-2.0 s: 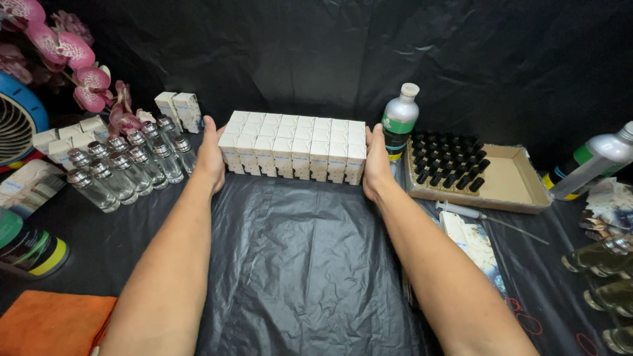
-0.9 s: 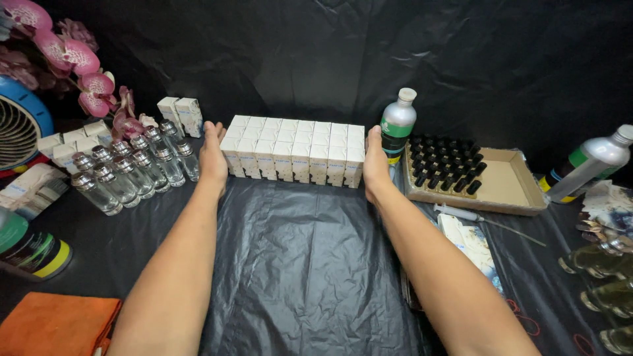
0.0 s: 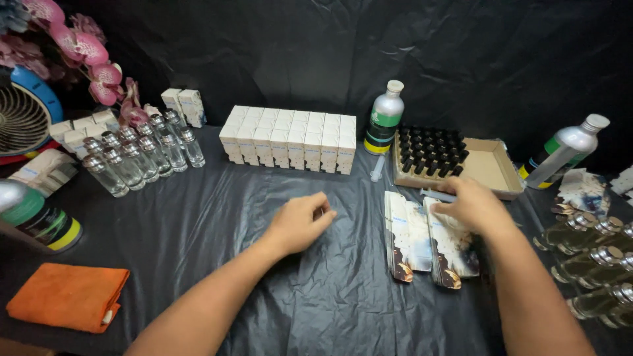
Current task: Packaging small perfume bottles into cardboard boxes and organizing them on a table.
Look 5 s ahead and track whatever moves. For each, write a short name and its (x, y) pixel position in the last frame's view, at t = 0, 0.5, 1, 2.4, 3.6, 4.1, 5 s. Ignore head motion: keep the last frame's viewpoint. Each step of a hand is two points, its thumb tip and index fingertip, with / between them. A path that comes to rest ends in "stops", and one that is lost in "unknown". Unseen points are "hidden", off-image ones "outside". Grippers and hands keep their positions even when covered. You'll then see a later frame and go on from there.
white and blue printed perfume carton: (452, 242) (451, 240) (441, 221) (340, 188) (350, 189) (357, 193) (348, 187)
left hand: (332, 214)/(326, 217) (331, 226)/(323, 227) (336, 215)/(321, 227) (336, 212)/(342, 197) (346, 220)/(346, 224) (349, 228)/(348, 229) (343, 218)/(344, 219)
right hand: (432, 209)/(440, 191) (450, 218)/(452, 191) (450, 194)/(444, 171) (358, 174)/(382, 151) (348, 198)/(345, 191) (361, 185)/(357, 175) (345, 201)/(339, 193)

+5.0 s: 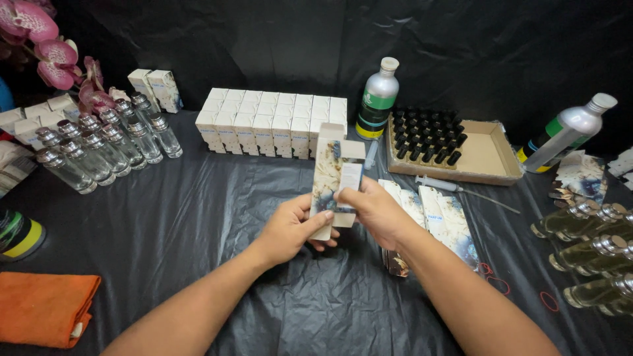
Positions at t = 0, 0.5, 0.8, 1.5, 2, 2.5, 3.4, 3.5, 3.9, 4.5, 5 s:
white and blue printed perfume carton: (336, 181) (345, 192) (346, 192) (346, 184) (336, 170) (324, 191) (334, 219) (334, 220) (336, 233) stops
left hand: (332, 213)/(333, 214) (340, 225)/(338, 226) (339, 225)/(339, 226) (334, 219)/(332, 220) (301, 188)/(302, 176) (300, 188)/(309, 176) (327, 220)/(329, 186) (327, 221)/(329, 188) (330, 228)/(337, 199) (333, 231)/(342, 202) (333, 232)/(341, 203)
right hand: (334, 195)/(327, 186) (349, 181)/(344, 170) (351, 179)/(345, 167) (355, 172)/(356, 166) (359, 165)/(373, 146) (337, 214)/(320, 172) (338, 218)/(334, 192) (341, 216)/(342, 187) (343, 179)/(335, 174) (339, 187)/(339, 178) (340, 186)/(340, 176)

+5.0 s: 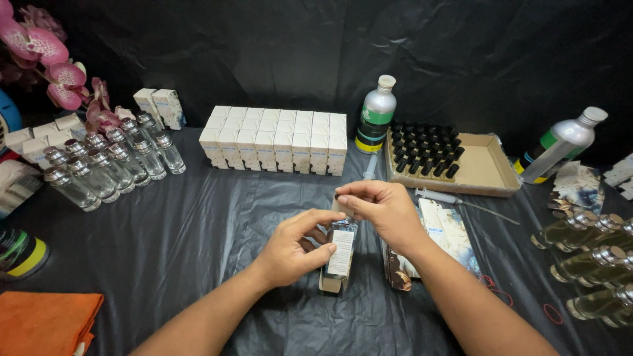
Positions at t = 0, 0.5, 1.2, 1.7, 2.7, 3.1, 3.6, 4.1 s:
left hand: (334, 246)/(342, 217) (329, 243)/(336, 215) (328, 242)/(335, 214) (329, 247)/(341, 219) (329, 242)/(337, 212) (327, 240)/(325, 205) (324, 235)/(316, 205) (327, 239)/(320, 204)
right hand: (340, 200)/(340, 190) (341, 200)/(338, 189) (343, 196)/(335, 186) (339, 201)/(337, 198) (347, 198)/(336, 186) (349, 196)/(336, 188) (340, 205)/(329, 196) (338, 213)/(332, 204)

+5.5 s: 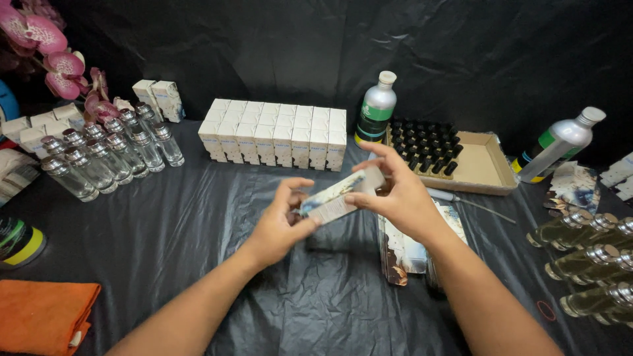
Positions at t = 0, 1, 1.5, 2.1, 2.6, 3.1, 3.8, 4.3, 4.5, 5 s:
white and blue printed perfume carton: (338, 197) (334, 218) (334, 223) (340, 236) (340, 236) (339, 235) (337, 234) (337, 233) (339, 235) (333, 228)
left hand: (320, 222)/(310, 185) (331, 232)/(322, 181) (333, 239)/(332, 201) (339, 250)/(340, 212) (337, 249)/(340, 209) (338, 250)/(340, 209) (337, 248)/(338, 207) (334, 246)/(336, 205) (338, 249)/(342, 208) (333, 243)/(332, 196)
right hand: (348, 200)/(362, 145) (338, 214)/(338, 191) (334, 220)/(345, 188) (337, 188)/(338, 182) (333, 192)/(336, 181) (337, 188)/(336, 180) (341, 188)/(337, 179) (344, 185)/(334, 179) (338, 189)/(341, 181) (333, 216)/(336, 171)

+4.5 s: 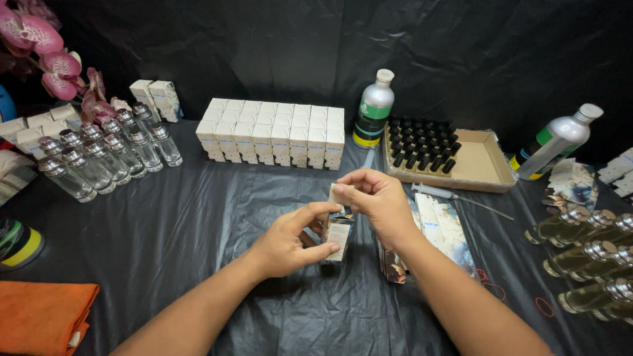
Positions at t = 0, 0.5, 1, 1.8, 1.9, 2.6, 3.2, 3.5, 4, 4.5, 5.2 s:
white and blue printed perfume carton: (336, 233) (331, 227) (330, 218) (324, 205) (324, 204) (328, 206) (328, 213) (330, 216) (326, 213) stops
small perfume bottle with black cap: hidden hidden hidden hidden hidden (481, 145) (352, 174) (338, 189) (330, 192) hidden hidden
left hand: (336, 248)/(339, 207) (330, 242)/(329, 195) (325, 236)/(317, 182) (319, 222)/(299, 167) (318, 221)/(299, 168) (326, 223)/(317, 184) (327, 228)/(320, 190) (330, 231)/(323, 195) (326, 225)/(319, 188) (323, 222)/(311, 171) (325, 227)/(324, 187)
right hand: (335, 188)/(338, 180) (330, 215)/(333, 170) (336, 201)/(336, 165) (420, 138)/(430, 117) (453, 132)/(457, 121) (474, 131)/(483, 127) (361, 161)/(361, 143) (342, 179)/(341, 161) (326, 191)/(326, 176) (329, 203)/(327, 186) (330, 207)/(331, 191)

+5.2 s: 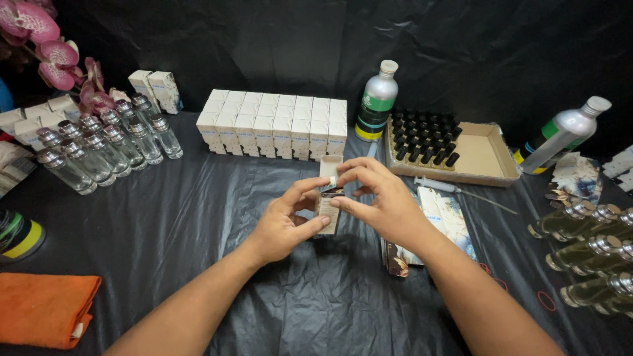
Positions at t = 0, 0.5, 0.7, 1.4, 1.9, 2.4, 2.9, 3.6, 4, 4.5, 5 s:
white and blue printed perfume carton: (328, 206) (329, 210) (329, 210) (329, 212) (325, 207) (318, 191) (316, 193) (205, 149) stops
left hand: (328, 221)/(327, 181) (326, 223)/(327, 187) (327, 222)/(328, 187) (328, 221)/(315, 182) (323, 215)/(309, 175) (317, 198)/(302, 156) (311, 210)/(306, 168) (208, 158)/(195, 133) (196, 153)/(198, 131) (215, 160)/(189, 132) (217, 160)/(193, 136)
right hand: (334, 201)/(335, 185) (337, 198)/(344, 150) (342, 183)/(340, 160) (341, 184)/(335, 180) (335, 195)/(329, 183) (309, 227)/(337, 182) (336, 214)/(325, 177) (353, 207)/(347, 190) (349, 217)/(346, 200) stops

